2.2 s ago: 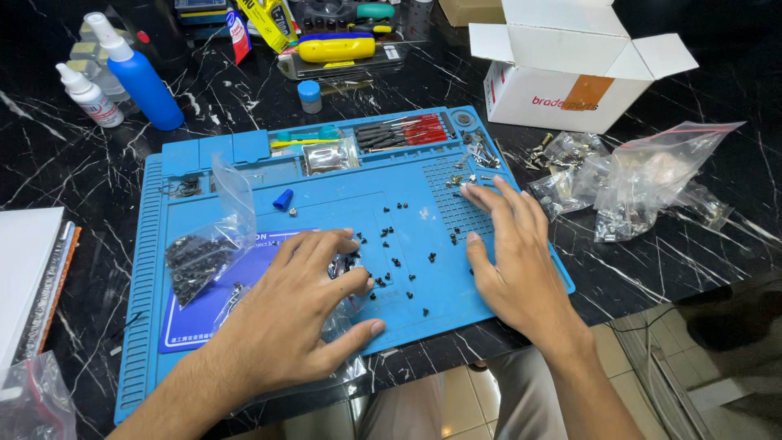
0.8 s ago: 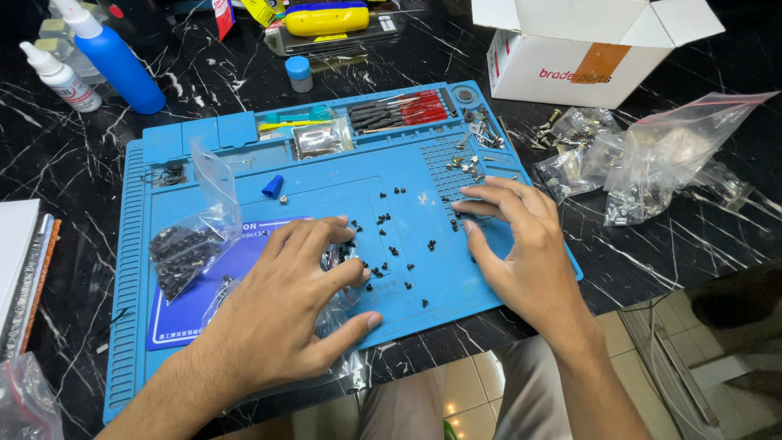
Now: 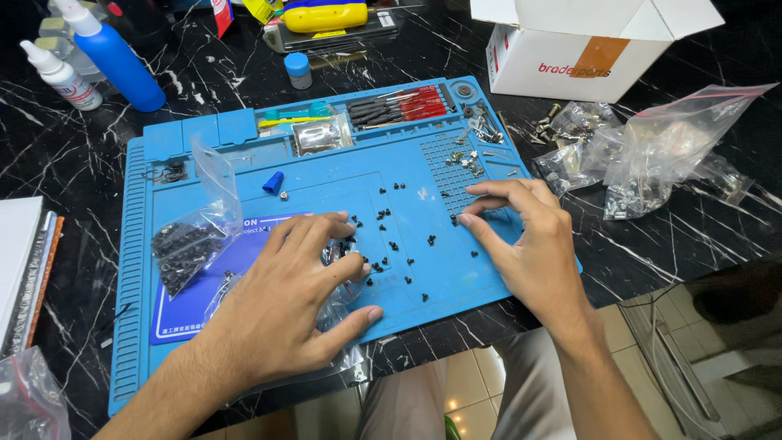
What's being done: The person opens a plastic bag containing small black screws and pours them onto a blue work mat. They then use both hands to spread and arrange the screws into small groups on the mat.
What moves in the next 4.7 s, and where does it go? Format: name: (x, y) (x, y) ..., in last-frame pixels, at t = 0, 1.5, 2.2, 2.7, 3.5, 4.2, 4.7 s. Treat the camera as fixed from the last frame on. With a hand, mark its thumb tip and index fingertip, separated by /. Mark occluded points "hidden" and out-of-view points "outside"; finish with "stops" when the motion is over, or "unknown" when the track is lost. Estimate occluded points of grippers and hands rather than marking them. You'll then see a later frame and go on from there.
small clear zip bag with red seal and black screws: (337, 279) (330, 278) (304, 273) (258, 293) (301, 248) (318, 299) (210, 289)
small black screw: (455, 220) (354, 258) hidden hidden hidden hidden hidden
left hand: (377, 314)/(359, 282) (377, 308)/(353, 225) (351, 253)/(327, 254) (279, 204)/(252, 224) (237, 213)/(197, 230) (294, 380)/(235, 130) (228, 392)/(265, 158)
right hand: (463, 216)/(469, 193) (358, 265)/(364, 244) (404, 225)/(405, 215) (336, 233)/(304, 155) (365, 160)/(365, 153) (351, 201)/(352, 206) (267, 213)/(268, 196)

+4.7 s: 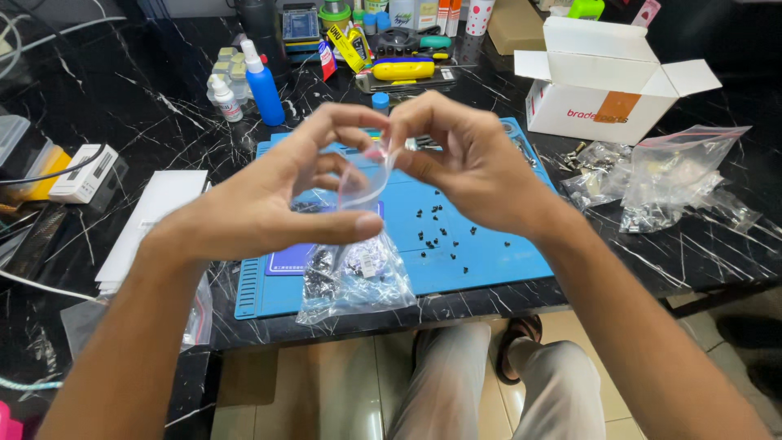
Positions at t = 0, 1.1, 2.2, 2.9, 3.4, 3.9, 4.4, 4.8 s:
small clear zip bag with red seal and black screws: (358, 196) (264, 217) (304, 247) (309, 254) (311, 254) (301, 250) (322, 256) (347, 271)
small black screw: hidden (346, 225) (357, 188) (353, 161) (346, 169) hidden hidden hidden
left hand: (378, 227)/(394, 132) (306, 251)/(344, 201) (344, 184)/(335, 118) (366, 195)/(338, 121) (372, 204)/(363, 139) (344, 174)/(330, 112) (362, 284)/(355, 213) (415, 271)/(404, 202)
right hand: (391, 160)/(394, 151) (352, 227)/(341, 220) (356, 187)/(359, 186) (355, 163)/(353, 160) (352, 175)/(350, 167) (414, 187)/(413, 183) (441, 220)/(435, 216) (462, 236)/(455, 225)

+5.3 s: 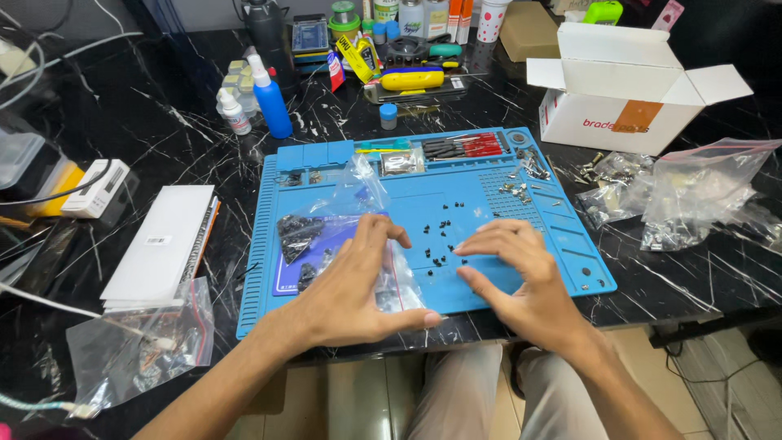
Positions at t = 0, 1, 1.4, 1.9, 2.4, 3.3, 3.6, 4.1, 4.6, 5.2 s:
small clear zip bag with red seal and black screws: (381, 281) (377, 294) (360, 286) (386, 278) (393, 286) (392, 285) (385, 285) (374, 283) (385, 288) (386, 289)
left hand: (437, 328)/(410, 249) (410, 327)/(388, 273) (403, 292)/(357, 285) (432, 293)/(400, 262) (431, 306)/(412, 269) (431, 302)/(412, 279) (418, 309)/(403, 282) (395, 303)/(396, 279) (411, 306)/(401, 279) (408, 308)/(402, 279)
right hand: (461, 270)/(455, 256) (422, 300)/(402, 283) (386, 299)/(374, 285) (427, 281)/(413, 270) (445, 291)/(439, 266) (463, 249)/(447, 226) (467, 286)/(444, 287) (426, 333)/(399, 297) (441, 283)/(435, 269) (440, 266)/(434, 265)

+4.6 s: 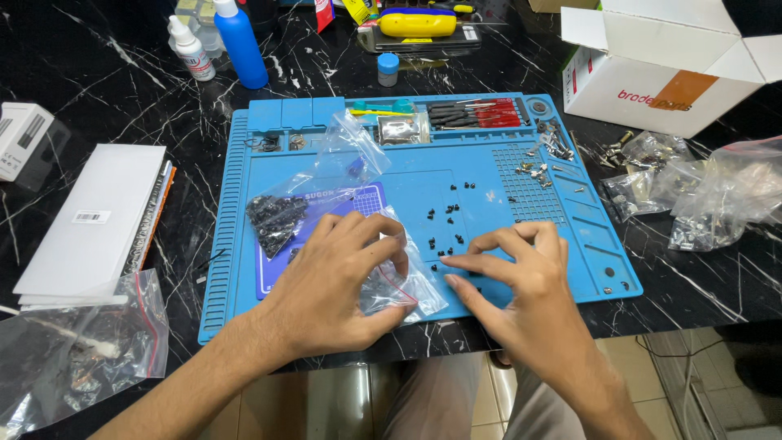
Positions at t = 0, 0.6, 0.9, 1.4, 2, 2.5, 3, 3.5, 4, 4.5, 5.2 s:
small black screw: (441, 254) (443, 259) (449, 267) (439, 212) (367, 136) (458, 216) (462, 276) (452, 261) (449, 271) (457, 267) (480, 257)
left hand: (412, 309)/(402, 276) (409, 311)/(403, 276) (409, 310)/(406, 263) (426, 315)/(405, 258) (424, 312)/(401, 259) (421, 305)/(406, 252) (380, 264)/(420, 258) (424, 287)/(420, 277) (424, 281)/(418, 274) (423, 285)/(419, 282) (420, 267)/(411, 272)
right hand: (449, 281)/(442, 264) (449, 261)/(441, 259) (455, 268)/(451, 266) (442, 214)/(442, 206) (369, 141)/(372, 138) (463, 216)/(461, 217) (468, 282)/(458, 272) (461, 263)/(458, 258) (457, 274)/(454, 268) (464, 269)/(461, 267) (490, 252)/(488, 251)

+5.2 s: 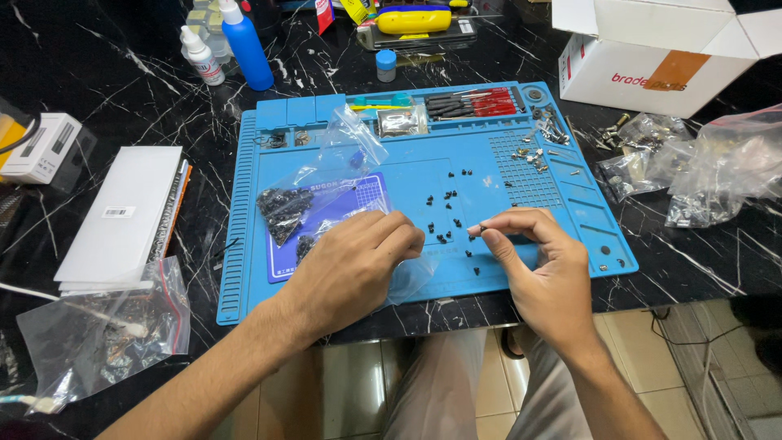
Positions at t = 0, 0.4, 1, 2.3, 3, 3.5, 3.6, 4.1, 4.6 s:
small clear zip bag with red seal and black screws: (373, 263) (360, 254) (356, 249) (358, 246) (384, 256) (378, 259) (369, 259) (363, 250) (381, 247)
left hand: (417, 246)/(409, 252) (413, 253)/(407, 257) (402, 248)/(399, 268) (403, 258)/(419, 260) (419, 257)/(411, 228) (413, 274)/(392, 230) (409, 268)/(383, 225) (363, 251)/(367, 238) (387, 250)/(389, 230)
right hand: (483, 229)/(482, 229) (461, 261)/(451, 248) (465, 246)/(461, 237) (452, 278)/(445, 274) (460, 223)/(456, 217) (518, 191)/(509, 180) (516, 191)/(507, 182) (514, 199)/(505, 187) (434, 281)/(422, 257)

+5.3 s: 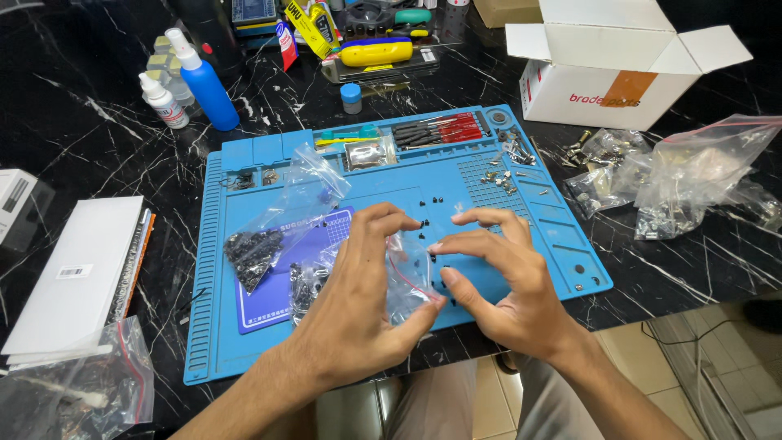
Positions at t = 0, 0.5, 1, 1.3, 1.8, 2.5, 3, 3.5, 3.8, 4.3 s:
small clear zip bag with red seal and black screws: (403, 284) (407, 291) (395, 292) (395, 296) (399, 297) (389, 298) (391, 297) stops
left hand: (436, 300)/(419, 228) (424, 309)/(417, 267) (416, 300)/(395, 278) (398, 300)/(370, 296) (373, 301)/(385, 277) (382, 322)/(379, 294) (385, 328)/(403, 283) (385, 331)/(411, 279) (387, 330)/(414, 280) (386, 331)/(417, 287)
right hand: (445, 272)/(437, 254) (436, 282)/(430, 275) (424, 296)/(406, 282) (417, 298)/(407, 282) (413, 303)/(396, 270) (411, 295)/(399, 256) (415, 288)/(407, 250) (425, 281)/(403, 241) (458, 254)/(429, 237) (469, 258)/(440, 254)

